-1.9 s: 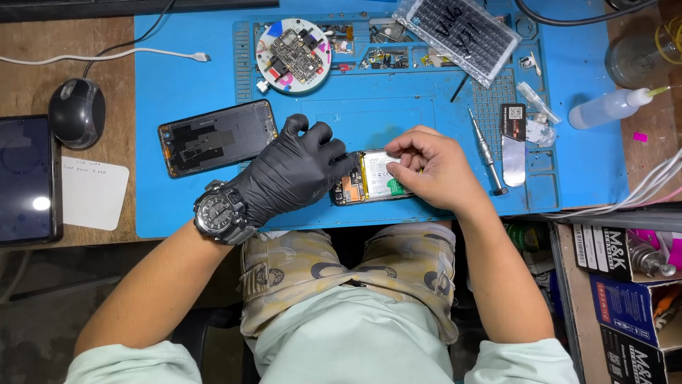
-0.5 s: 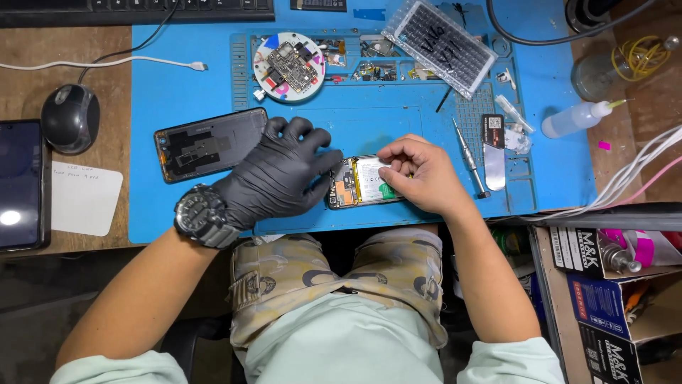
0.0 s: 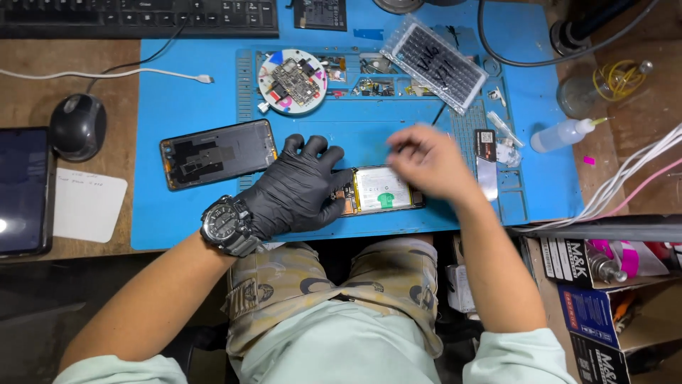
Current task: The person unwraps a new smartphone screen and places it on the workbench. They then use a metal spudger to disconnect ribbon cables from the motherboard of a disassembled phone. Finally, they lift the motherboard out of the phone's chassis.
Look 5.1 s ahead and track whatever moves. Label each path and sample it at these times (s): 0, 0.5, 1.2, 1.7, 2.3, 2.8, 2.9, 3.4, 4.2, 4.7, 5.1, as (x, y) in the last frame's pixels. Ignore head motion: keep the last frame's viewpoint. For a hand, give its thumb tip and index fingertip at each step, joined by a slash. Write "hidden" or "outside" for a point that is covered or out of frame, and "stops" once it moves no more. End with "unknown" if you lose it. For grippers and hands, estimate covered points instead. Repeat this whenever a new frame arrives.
replacement phone screen with orange ribbon cable: (436, 64) (428, 62) (373, 170) (338, 151) (379, 179) (387, 192) (388, 196) (389, 188) (380, 153) (388, 162) (373, 161)
clear bubble wrap sleeve: (435, 64) (425, 61) (370, 170) (335, 150) (376, 179) (385, 192) (387, 196) (388, 187) (378, 153) (396, 161) (411, 162)
silver precision screwdriver: (465, 168) (465, 168) (469, 158) (472, 152) (477, 139) hidden hidden hidden hidden hidden hidden
left hand: (339, 201)/(338, 182) (333, 220)/(341, 171) (322, 149)/(324, 131) (283, 136)/(290, 136) (321, 162)/(330, 153) (328, 183)/(333, 170) (334, 185)/(342, 170) (331, 164)/(337, 173) (328, 141)/(306, 176) (336, 144)/(330, 176) (324, 146)/(324, 142)
right hand: (391, 159)/(389, 143) (423, 94)/(452, 36) (390, 206)/(383, 126) (475, 168)/(480, 158) (399, 214)/(390, 138) (413, 227)/(387, 168) (420, 215)/(387, 193) (487, 140)/(381, 182) (453, 143)/(434, 139) (456, 151)/(448, 121) (473, 155)/(462, 136)

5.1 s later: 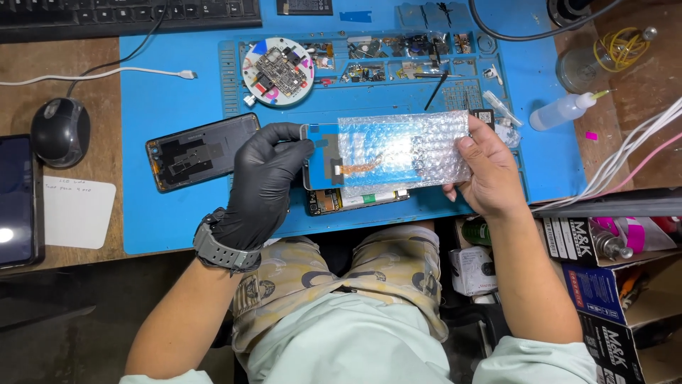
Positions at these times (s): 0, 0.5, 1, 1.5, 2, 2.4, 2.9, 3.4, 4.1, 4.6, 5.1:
replacement phone screen with orange ribbon cable: (364, 153) (319, 157) (300, 151) (295, 151) (299, 154) (293, 160) (290, 166) (300, 162) (411, 184) (461, 170) (452, 172)
clear bubble wrap sleeve: (405, 150) (437, 158) (433, 160) (429, 175) (419, 178) (419, 178) (419, 178) (424, 172) (426, 167) stops
silver precision screwdriver: hidden hidden hidden hidden (465, 118) (458, 103) (429, 105) (441, 103) stops
left hand: (312, 140)/(312, 136) (269, 142)/(267, 129) (253, 137)/(249, 124) (247, 140)/(244, 128) (240, 145)/(246, 122) (234, 154)/(236, 136) (231, 160)/(232, 137) (240, 156)/(244, 132) (326, 164)/(332, 153) (347, 190)/(357, 175) (332, 192)/(341, 183)
right hand: (467, 140)/(455, 121) (493, 152)/(482, 139) (490, 155)/(482, 143) (478, 162)/(486, 149) (465, 126)/(492, 140) (472, 111)/(476, 121) (438, 139)/(432, 113) (444, 210)/(427, 140) (415, 233)/(453, 128) (453, 200)/(436, 123) (437, 201)/(417, 151)

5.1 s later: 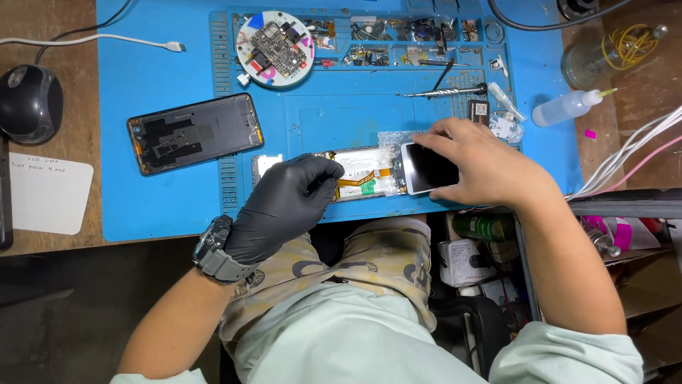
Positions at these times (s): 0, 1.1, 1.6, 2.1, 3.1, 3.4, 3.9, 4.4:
left hand: (330, 182)/(340, 173) (315, 188)/(321, 179) (316, 203)/(325, 154) (321, 208)/(324, 158) (323, 200)/(317, 163) (323, 200)/(316, 164) (325, 201)/(318, 162) (328, 204)/(319, 162)
right hand: (437, 195)/(419, 142) (358, 185)/(352, 180) (352, 180)/(341, 171) (351, 190)/(344, 186) (343, 186)/(346, 184) (341, 189)/(348, 186) (334, 185)/(342, 190) (332, 185)/(333, 185)

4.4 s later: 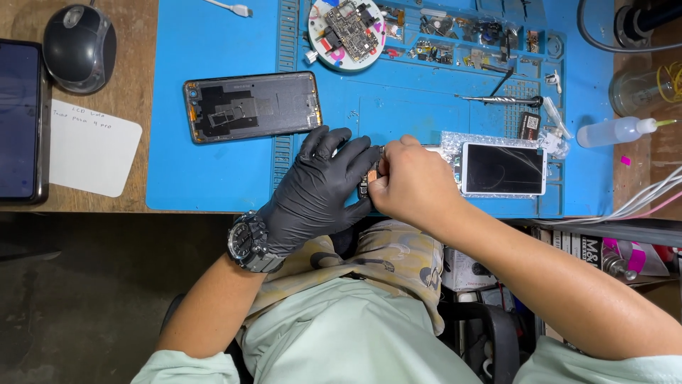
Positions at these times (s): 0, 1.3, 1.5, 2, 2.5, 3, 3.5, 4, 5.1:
left hand: (379, 197)/(377, 153) (371, 191)/(389, 181) (372, 192)/(391, 181) (374, 194)/(376, 156) (375, 193)/(375, 158) (375, 191)/(373, 158) (372, 189)/(372, 158) (371, 190)/(372, 157) (376, 184)/(372, 154)
right hand: (388, 177)/(388, 178) (419, 172)/(411, 173) (416, 171)/(407, 168) (406, 175)/(399, 174) (401, 183)/(387, 180) (403, 183)/(389, 181) (406, 186)/(388, 181) stops

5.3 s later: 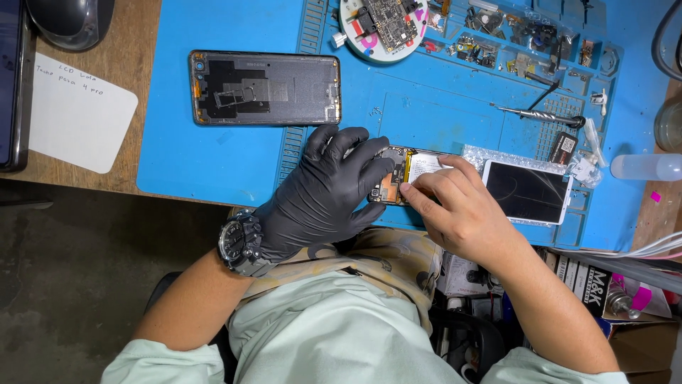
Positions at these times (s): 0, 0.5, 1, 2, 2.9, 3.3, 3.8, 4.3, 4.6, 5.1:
left hand: (388, 194)/(389, 164) (389, 197)/(389, 167) (384, 199)/(390, 167) (396, 222)/(399, 194) (383, 231)/(404, 190) (390, 253)/(396, 192) (409, 272)/(426, 189) (430, 298)/(435, 181) (437, 330)/(459, 199) (445, 306)/(475, 209)
right hand: (425, 202)/(401, 192) (424, 201)/(404, 190) (418, 204)/(400, 194) (459, 295)/(456, 279) (442, 174)/(419, 157) (424, 188)/(407, 168) (406, 214)/(408, 210) (410, 210)/(405, 219) (404, 218)/(396, 220) (411, 237)/(404, 232)

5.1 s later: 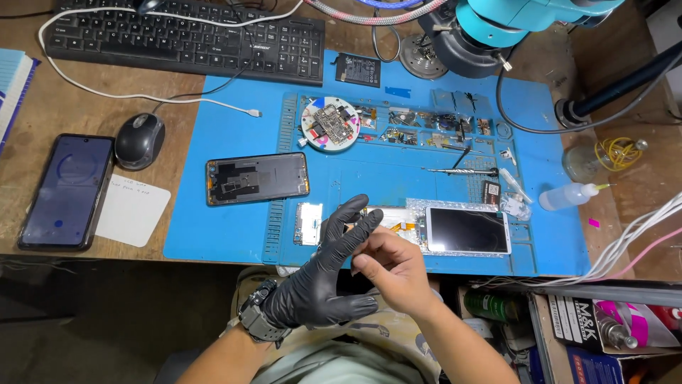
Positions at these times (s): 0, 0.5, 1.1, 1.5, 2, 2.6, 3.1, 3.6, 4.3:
left hand: (375, 293)/(377, 219) (393, 303)/(383, 213) (378, 274)/(379, 229) (389, 265)/(414, 223) (347, 262)/(346, 225) (343, 224)/(342, 213) (336, 215)/(346, 208) (327, 227)/(336, 224) (335, 241)/(349, 229)
right hand: (358, 258)/(356, 258) (360, 249)/(363, 261) (375, 254)/(377, 259) (385, 263)/(390, 261) (400, 215)/(396, 208) (370, 230)/(359, 216) (368, 236)/(358, 216) (371, 243)/(362, 220) (365, 231)/(360, 220)

